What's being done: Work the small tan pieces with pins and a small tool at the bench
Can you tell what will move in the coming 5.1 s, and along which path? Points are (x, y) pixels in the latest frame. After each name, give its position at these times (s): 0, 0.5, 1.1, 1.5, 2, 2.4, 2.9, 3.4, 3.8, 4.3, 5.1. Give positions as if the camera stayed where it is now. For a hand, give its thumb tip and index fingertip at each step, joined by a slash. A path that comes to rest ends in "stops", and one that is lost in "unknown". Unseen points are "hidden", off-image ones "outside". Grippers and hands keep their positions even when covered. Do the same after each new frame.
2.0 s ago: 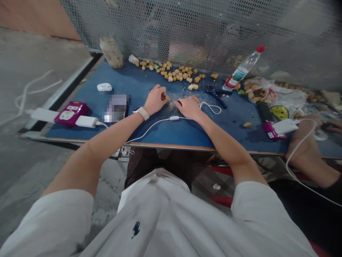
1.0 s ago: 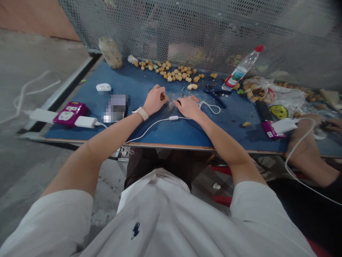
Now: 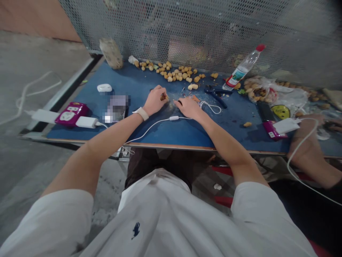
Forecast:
small black corded hand drill: (180, 103) (180, 103) (180, 103) (181, 104) (181, 104) (181, 104) (185, 99) (187, 99) (189, 97) (186, 99) (189, 98)
left hand: (167, 100)/(166, 98) (168, 100)/(166, 97) (166, 99)/(166, 100) (167, 100)/(169, 102) (167, 99)/(170, 103) (166, 99)/(169, 104) (167, 99)/(168, 103) (167, 100)/(169, 102) (177, 118)/(172, 121) (166, 94)/(167, 95) (166, 102)/(164, 103)
right hand: (171, 100)/(176, 108) (171, 101)/(176, 109) (172, 101)/(177, 108) (174, 102)/(178, 109) (174, 103)/(179, 108) (174, 103)/(178, 109) (177, 99)/(181, 108) (179, 96)/(182, 105) (181, 94)/(185, 104) (174, 100)/(183, 104) (181, 101)/(185, 103)

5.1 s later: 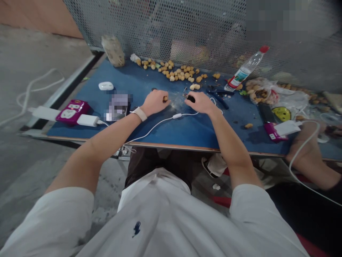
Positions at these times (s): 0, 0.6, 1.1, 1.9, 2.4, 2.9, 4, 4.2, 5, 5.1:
small tan nut-like piece: (166, 98) (163, 91) (157, 88) (162, 95) (160, 95) (161, 95) (164, 94) (164, 95) (167, 97) (167, 97)
small black corded hand drill: (191, 99) (185, 110) (195, 94) (191, 99) (183, 108) (181, 111) (186, 99) stops
left hand: (168, 101)/(166, 103) (161, 96)/(165, 93) (156, 91)/(159, 86) (160, 98)/(164, 98) (159, 98)/(163, 97) (160, 98)/(164, 97) (165, 98)/(166, 97) (166, 99)/(168, 99) (171, 100)/(172, 99) (171, 100)/(172, 99)
right hand: (183, 101)/(187, 103) (176, 121)/(180, 116) (184, 97)/(186, 98) (180, 104)/(184, 103) (173, 119)/(177, 115) (173, 122)/(176, 118) (177, 100)/(182, 105) (174, 100)/(181, 105) stops

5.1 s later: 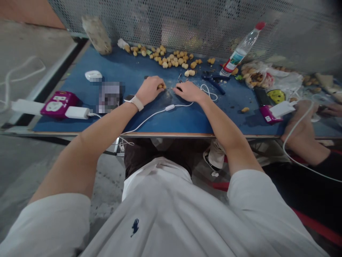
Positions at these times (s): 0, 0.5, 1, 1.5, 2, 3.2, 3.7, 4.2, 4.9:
small black corded hand drill: (179, 89) (179, 89) (180, 89) (180, 89) (180, 89) hidden (182, 88) (174, 101) (180, 93)

